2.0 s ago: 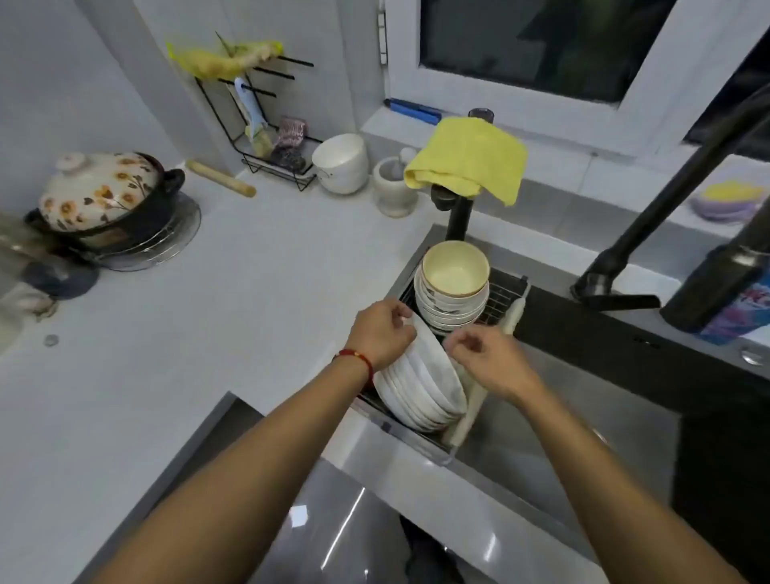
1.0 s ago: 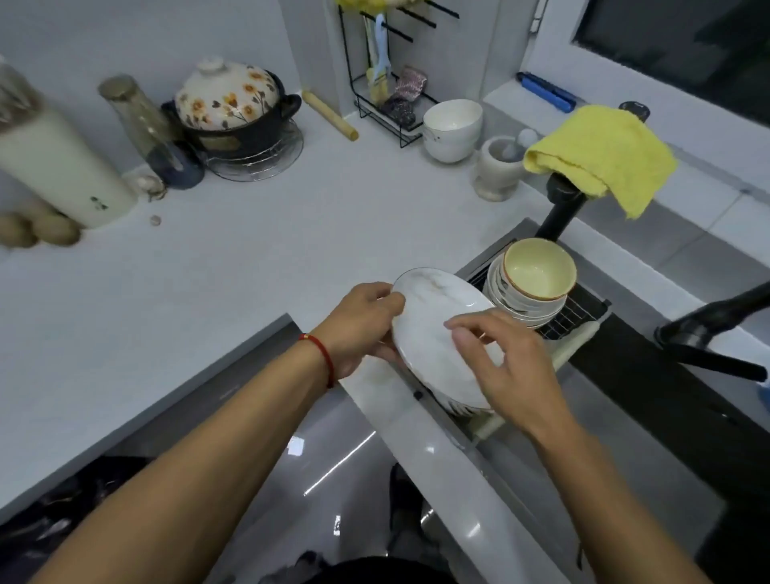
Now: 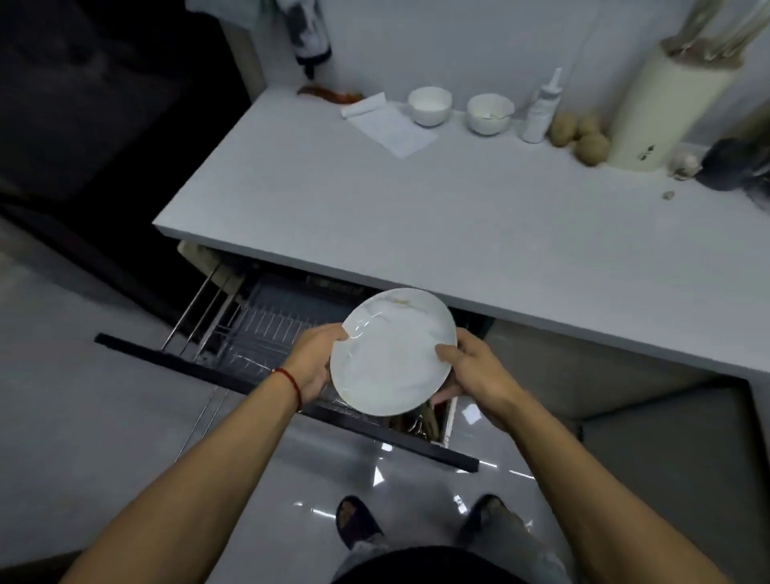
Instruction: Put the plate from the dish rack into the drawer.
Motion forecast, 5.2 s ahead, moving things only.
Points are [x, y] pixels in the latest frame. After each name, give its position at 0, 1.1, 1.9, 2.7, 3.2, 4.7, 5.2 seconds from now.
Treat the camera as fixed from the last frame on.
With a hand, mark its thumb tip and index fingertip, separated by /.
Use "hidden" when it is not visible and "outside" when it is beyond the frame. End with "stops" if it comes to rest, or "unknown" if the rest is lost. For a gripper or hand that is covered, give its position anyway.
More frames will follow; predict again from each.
white plate: [393, 352] [243, 293] [245, 284] [240, 287] [237, 283] stops
left hand: [351, 343]/[360, 334] [196, 296]/[205, 279] [203, 303]/[211, 280] [183, 312]/[194, 297] [192, 316]/[191, 290] [219, 287]/[216, 290] [213, 283]/[222, 276]
right hand: [437, 347]/[431, 333] [254, 296]/[265, 290] [255, 279]/[268, 281] [242, 278]/[259, 277] [236, 266]/[255, 273] [236, 308]/[240, 293] [253, 305]/[246, 295]

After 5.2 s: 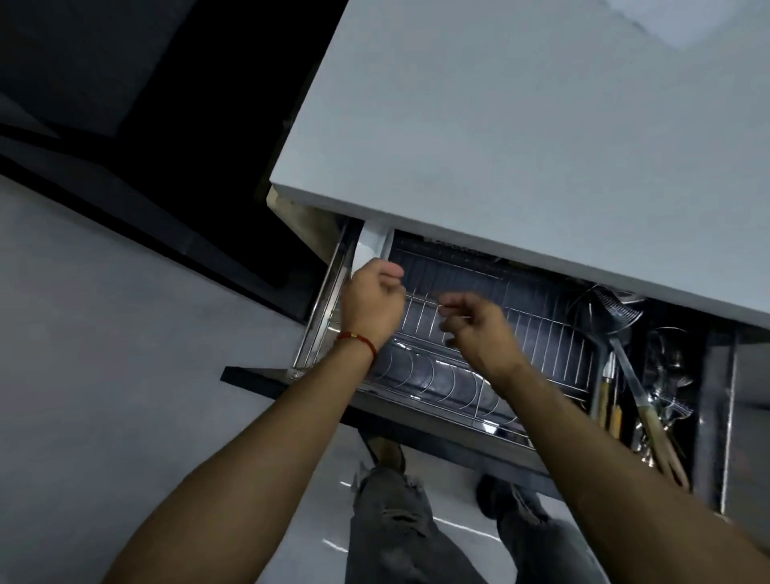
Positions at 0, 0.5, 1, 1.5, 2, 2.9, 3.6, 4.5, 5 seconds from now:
white plate: hidden hidden outside outside outside outside [641, 429] [413, 280] [396, 267]
left hand: [389, 286]/[401, 274] outside outside outside outside outside [573, 442]/[579, 432] [399, 319]/[401, 311] [383, 287]/[385, 284]
right hand: [455, 322]/[440, 304] outside outside outside outside outside outside/[735, 449] [424, 269]/[428, 268] [390, 250]/[401, 246]

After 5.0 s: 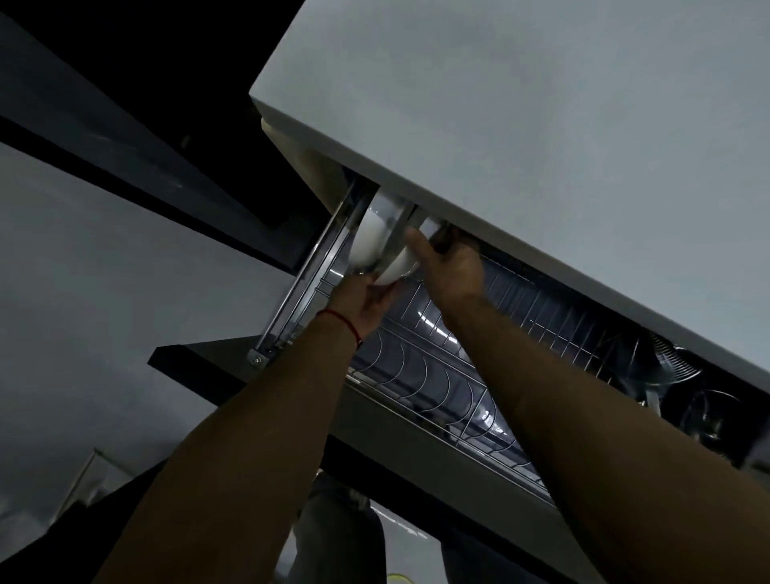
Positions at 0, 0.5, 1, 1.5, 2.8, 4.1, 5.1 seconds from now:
white plate: [407, 250] [401, 250] [392, 236] stops
white plate: outside outside outside outside outside outside [578, 472]
left hand: [385, 271]/[388, 265] [372, 270]/[380, 269] [377, 270]/[388, 261] [378, 296]/[390, 292] unknown
right hand: [403, 231]/[418, 226] [383, 243]/[411, 240] [385, 225]/[401, 243] [422, 307]/[414, 290] outside unknown

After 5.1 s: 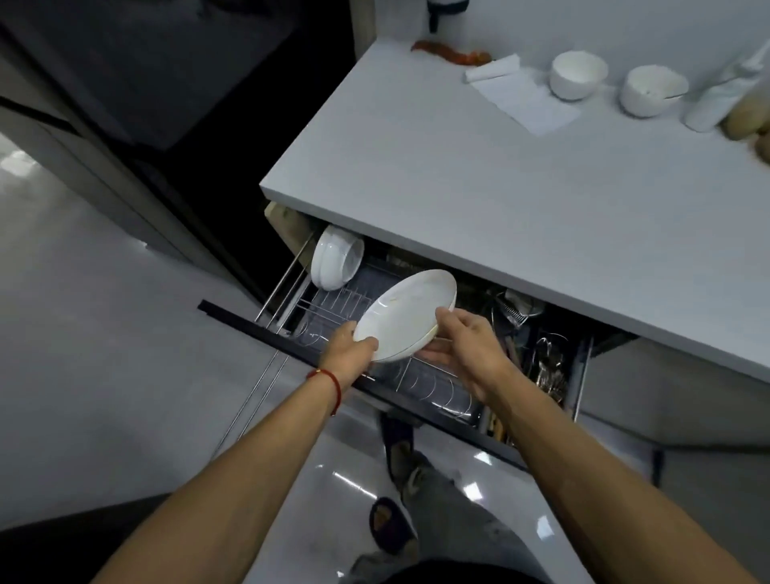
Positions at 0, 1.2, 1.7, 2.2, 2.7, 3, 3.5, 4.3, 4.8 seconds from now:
white plate: [405, 315] [350, 263] stops
left hand: [377, 344]/[375, 335] [342, 275]/[345, 276] [331, 272]/[329, 274] [379, 281]/[384, 274] [663, 384]/[675, 381] outside outside outside outside
right hand: [438, 312]/[427, 318] [347, 246]/[353, 252] [348, 264]/[355, 259] [423, 314]/[415, 301] [689, 453]/[687, 436] outside outside outside outside

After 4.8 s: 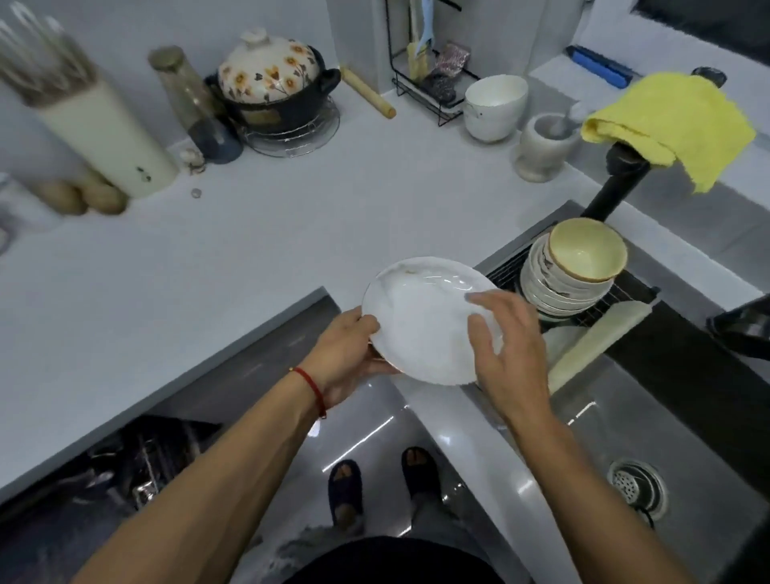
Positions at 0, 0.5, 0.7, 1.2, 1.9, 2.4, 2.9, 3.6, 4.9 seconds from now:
white plate: [431, 320] [139, 484] outside outside outside outside outside stops
white plate: hidden hidden hidden hidden hidden hidden hidden outside [479, 340]
left hand: [379, 331]/[400, 321] [57, 561]/[82, 521] outside outside outside outside outside outside [394, 323]/[404, 313]
right hand: [473, 317]/[469, 295] [160, 468]/[146, 435] outside outside outside outside outside outside [480, 353]/[477, 360]

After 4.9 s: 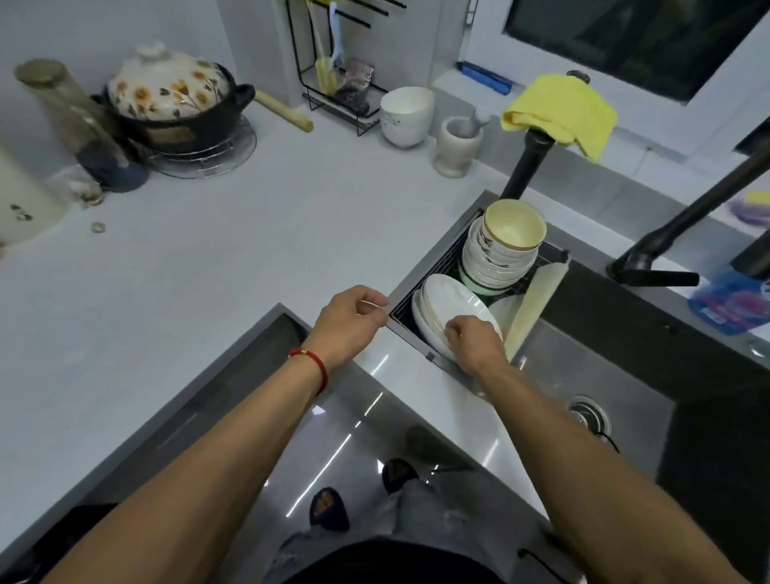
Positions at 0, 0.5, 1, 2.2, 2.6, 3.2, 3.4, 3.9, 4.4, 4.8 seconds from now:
white plate: [462, 311] [475, 290] [387, 341] outside outside outside outside outside outside hidden
left hand: [381, 312]/[387, 302] [459, 288]/[446, 290] [326, 381]/[327, 340] outside outside outside outside outside outside [251, 562]/[268, 545]
right hand: [455, 329]/[451, 337] [478, 318]/[480, 314] [418, 313]/[407, 285] outside outside outside outside outside outside [374, 530]/[361, 532]

